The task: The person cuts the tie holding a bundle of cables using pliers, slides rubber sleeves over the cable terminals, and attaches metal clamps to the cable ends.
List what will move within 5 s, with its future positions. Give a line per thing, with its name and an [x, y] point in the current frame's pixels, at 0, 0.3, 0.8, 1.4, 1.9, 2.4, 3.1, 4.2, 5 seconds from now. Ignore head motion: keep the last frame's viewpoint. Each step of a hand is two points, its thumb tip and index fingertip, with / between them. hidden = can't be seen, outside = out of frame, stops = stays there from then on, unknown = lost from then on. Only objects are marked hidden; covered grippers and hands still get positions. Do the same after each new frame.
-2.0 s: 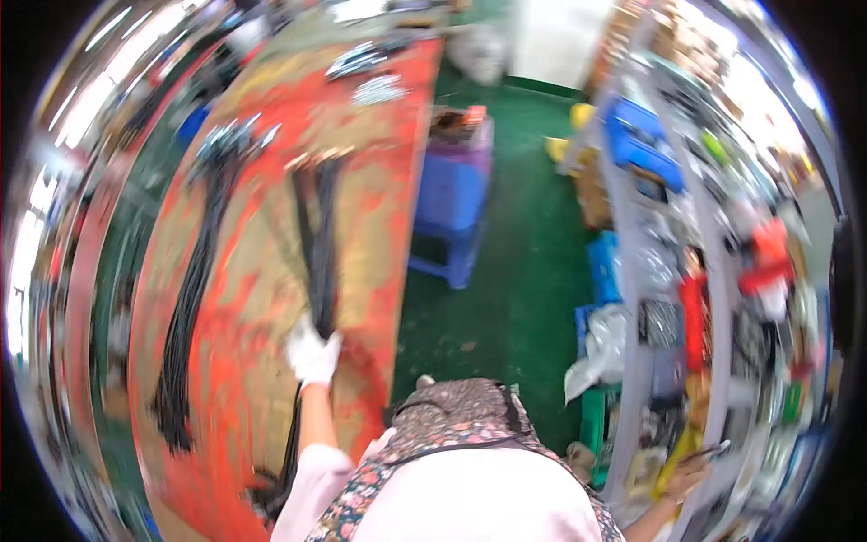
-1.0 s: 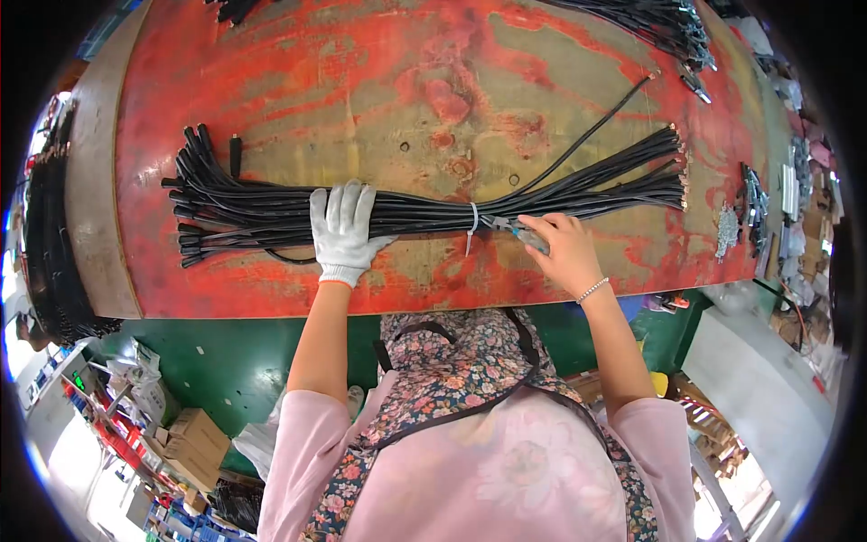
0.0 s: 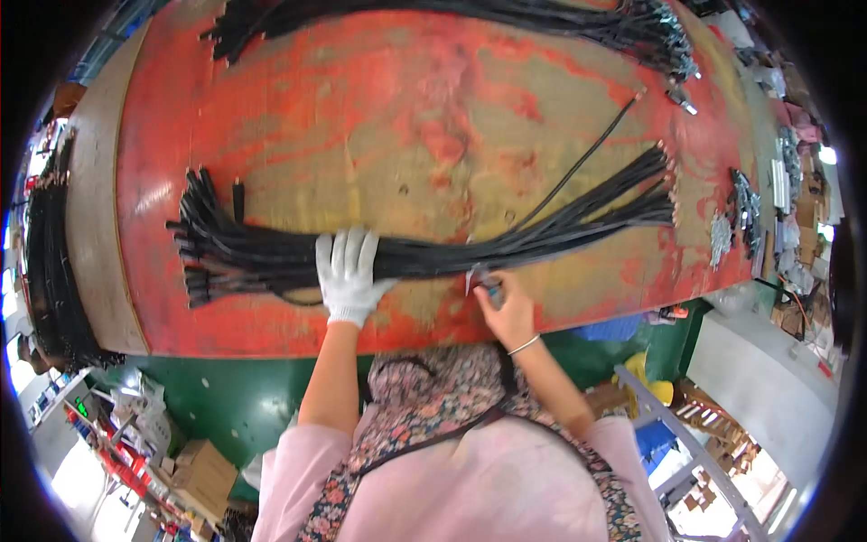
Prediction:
bundle of black cables with copper terminals: [420, 259] [449, 268] [482, 339] hidden hidden [520, 433] [494, 313] [670, 246] [684, 254]
blue-handled cutting pliers: [489, 285] [458, 274] [458, 447] [282, 499] [254, 519] outside hidden hidden hidden
white cable tie: [471, 276] [438, 260] [471, 426] [293, 483] hidden hidden hidden hidden hidden
left hand: [392, 281]/[372, 236] [398, 282]/[377, 238] [420, 307]/[407, 282] [441, 453]/[467, 450] [400, 448]/[426, 445] [412, 424]/[431, 407] [515, 285]/[501, 219] [635, 239]/[632, 193] [646, 253]/[651, 216]
right hand: [480, 292]/[493, 279] [471, 279]/[476, 269] [447, 448]/[462, 448] [289, 496]/[286, 498] [260, 516]/[259, 514] outside outside [544, 411]/[545, 406] [592, 393]/[590, 390]

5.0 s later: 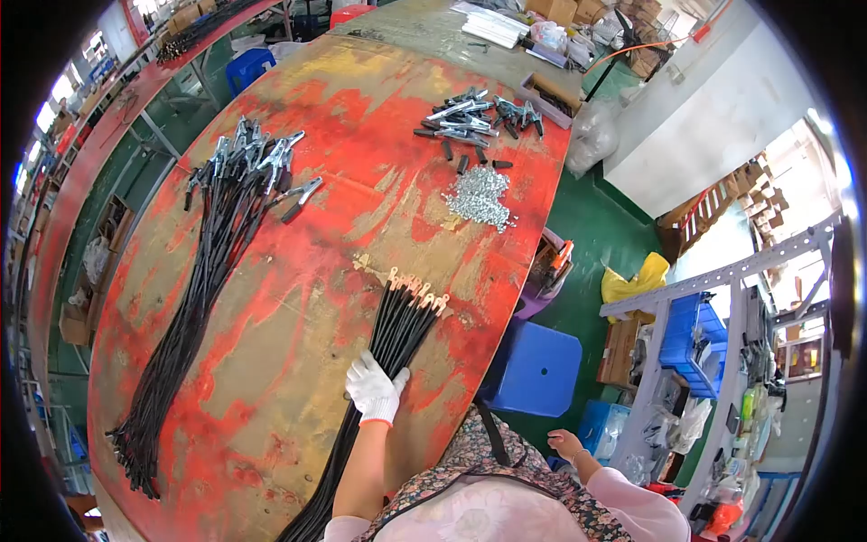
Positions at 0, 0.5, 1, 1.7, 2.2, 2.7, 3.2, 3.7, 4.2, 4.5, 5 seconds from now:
bundle of black cables with copper terminals: [359, 413] [398, 324] [419, 275] [362, 311] [327, 392] [314, 401] [315, 400] [311, 410] [310, 416] [320, 419] [320, 412]
open cardboard box of sleeves: [550, 99] [550, 99] [548, 95] [485, 95] [347, 245] stops
handful of black rubber sleeves: hidden hidden hidden hidden [374, 234] [374, 234] [368, 230] [361, 237] [346, 268] [357, 274] [338, 261]
left hand: [402, 372]/[363, 354] [416, 360]/[368, 332] [379, 347]/[355, 340] [414, 364]/[364, 336] [409, 367]/[363, 339] [401, 365]/[359, 338] [402, 366]/[359, 338] [391, 394]/[346, 369] [371, 405]/[350, 388] [379, 409]/[362, 396] [376, 406]/[363, 392]
right hand: [549, 441]/[549, 435] [571, 258]/[574, 247] [557, 118]/[557, 107] [524, 119]/[520, 114] [394, 245]/[384, 243] [376, 222]/[370, 227] [367, 233]/[360, 223] [366, 245]/[358, 235] [350, 267]/[341, 269] [359, 271]/[347, 272] [332, 275]/[323, 266]

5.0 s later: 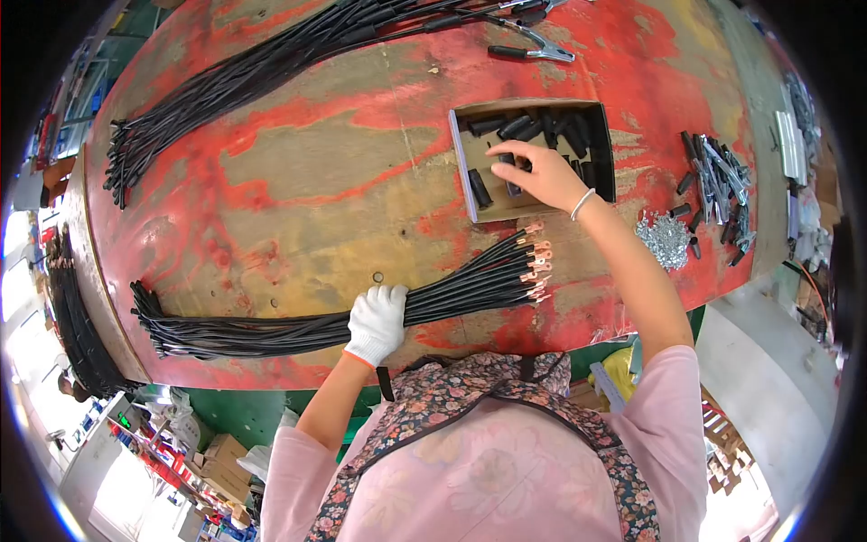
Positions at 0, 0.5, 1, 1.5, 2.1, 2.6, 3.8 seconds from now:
bundle of black cables with copper terminals: [349, 327] [351, 327] [352, 325] [351, 325] [366, 325] [369, 335] [418, 338]
handful of black rubber sleeves: [515, 168] [521, 172] [521, 171] [497, 183] [564, 323] [425, 338] [568, 341]
left hand: [400, 315]/[401, 293] [404, 317]/[401, 293] [405, 316]/[402, 292] [404, 316]/[401, 293] [406, 323]/[403, 288] [395, 344]/[396, 302] [427, 362]/[434, 329]
right hand: [496, 179]/[495, 154] [508, 164]/[504, 152] [509, 180]/[499, 159] [502, 187]/[487, 183] [548, 343]/[556, 323] [413, 363]/[408, 338] [582, 332]/[580, 317]

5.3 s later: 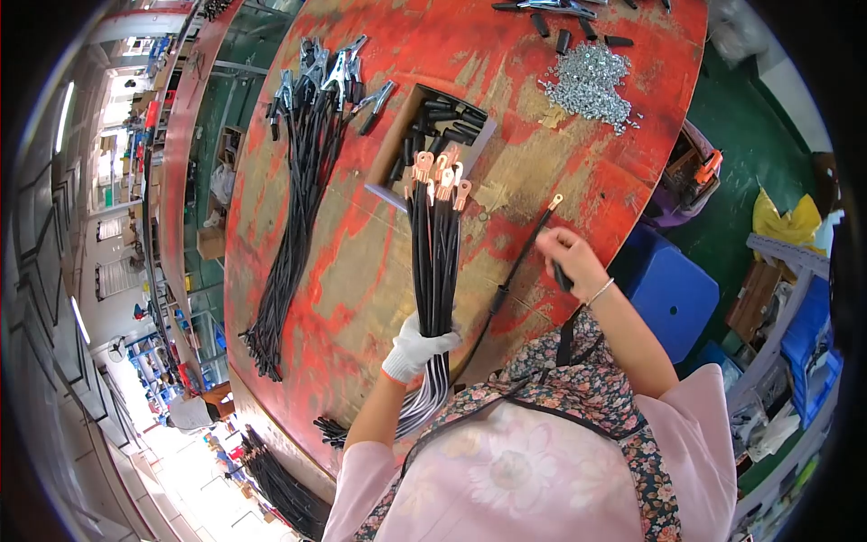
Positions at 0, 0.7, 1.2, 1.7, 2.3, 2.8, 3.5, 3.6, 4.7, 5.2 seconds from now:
bundle of black cables with copper terminals: [433, 332] [447, 330] [450, 328] [452, 327] [438, 330] [441, 343] [442, 342] [442, 342] [450, 326] [427, 329]
handful of black rubber sleeves: [561, 274] [524, 192] [533, 182] [515, 274] [560, 242] [513, 142] [519, 141] [517, 141] [498, 306] [501, 311]
black cable with copper terminal: hidden [477, 269] [481, 278] [491, 287] [510, 308] stops
black cable with copper terminal: hidden hidden hidden hidden hidden hidden hidden [478, 257] [487, 283] [498, 294]
left hand: [455, 339]/[450, 309] [458, 354]/[465, 319] [462, 352]/[467, 319] [468, 348]/[469, 319] [457, 353]/[455, 330] [461, 363]/[460, 348] [465, 362]/[460, 346] [465, 362]/[460, 347] [474, 332]/[459, 308] [454, 338]/[444, 315]
right hand: [534, 252]/[537, 253] [529, 162]/[526, 151] [530, 161]/[529, 141] [495, 279]/[493, 250] [546, 250]/[542, 234] [507, 125]/[513, 126] [504, 128]/[516, 128] [508, 126]/[519, 125] [474, 323]/[485, 299] [486, 327]/[496, 304]

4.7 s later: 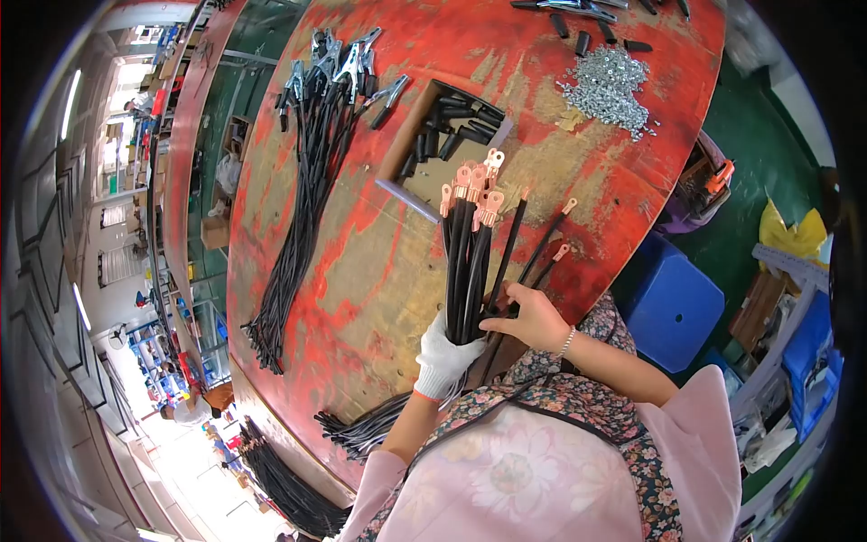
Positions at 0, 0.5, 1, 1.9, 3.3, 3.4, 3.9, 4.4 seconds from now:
bundle of black cables with copper terminals: [459, 328] [436, 331] [466, 302] [469, 321] [459, 354] stops
handful of black rubber sleeves: [509, 310] [512, 315] [578, 235] [570, 208] [530, 167] [538, 164] [517, 166] [523, 173]
black cable with copper terminal: [497, 285] [508, 296] [531, 270] [531, 270] hidden hidden hidden hidden
left hand: [484, 335]/[469, 309] [463, 341]/[454, 316] [486, 303]/[471, 291] [488, 326]/[469, 306] [486, 359]/[465, 337] stops
right hand: [485, 326]/[497, 302] [496, 331]/[507, 307] [570, 240]/[567, 218] [576, 201]/[573, 186] [530, 164]/[533, 145] [536, 157]/[540, 141] [516, 156]/[526, 142] [528, 177]/[519, 156]

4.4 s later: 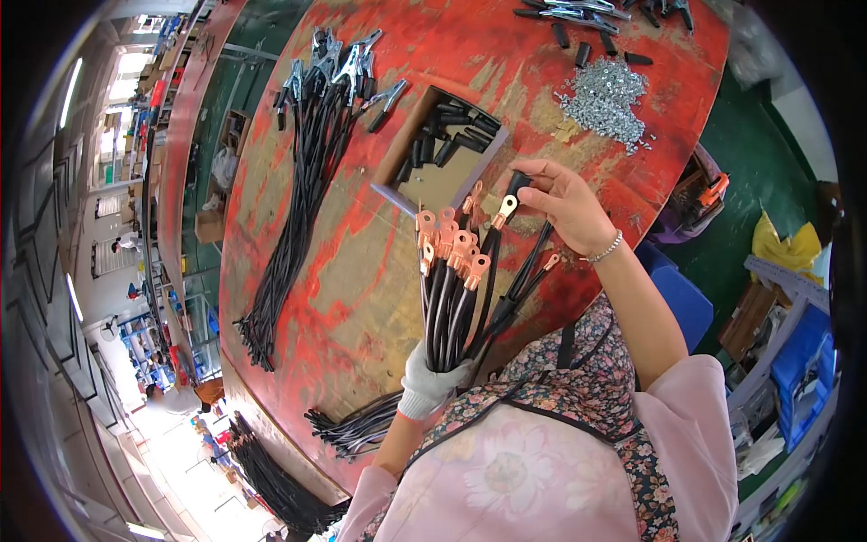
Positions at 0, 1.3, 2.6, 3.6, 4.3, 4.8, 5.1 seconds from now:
bundle of black cables with copper terminals: [443, 356] [458, 333] [448, 350] [443, 353] stops
handful of black rubber sleeves: hidden [434, 145] [456, 129] [441, 122] [421, 154] [412, 159] [432, 144]
left hand: [471, 361]/[453, 344] [488, 307]/[471, 292] stops
right hand: [520, 191]/[512, 170] [475, 204]/[474, 199] [430, 126]/[438, 125] [426, 128]/[425, 116] [420, 171]/[409, 162] [408, 171]/[397, 160] [414, 165]/[422, 156]

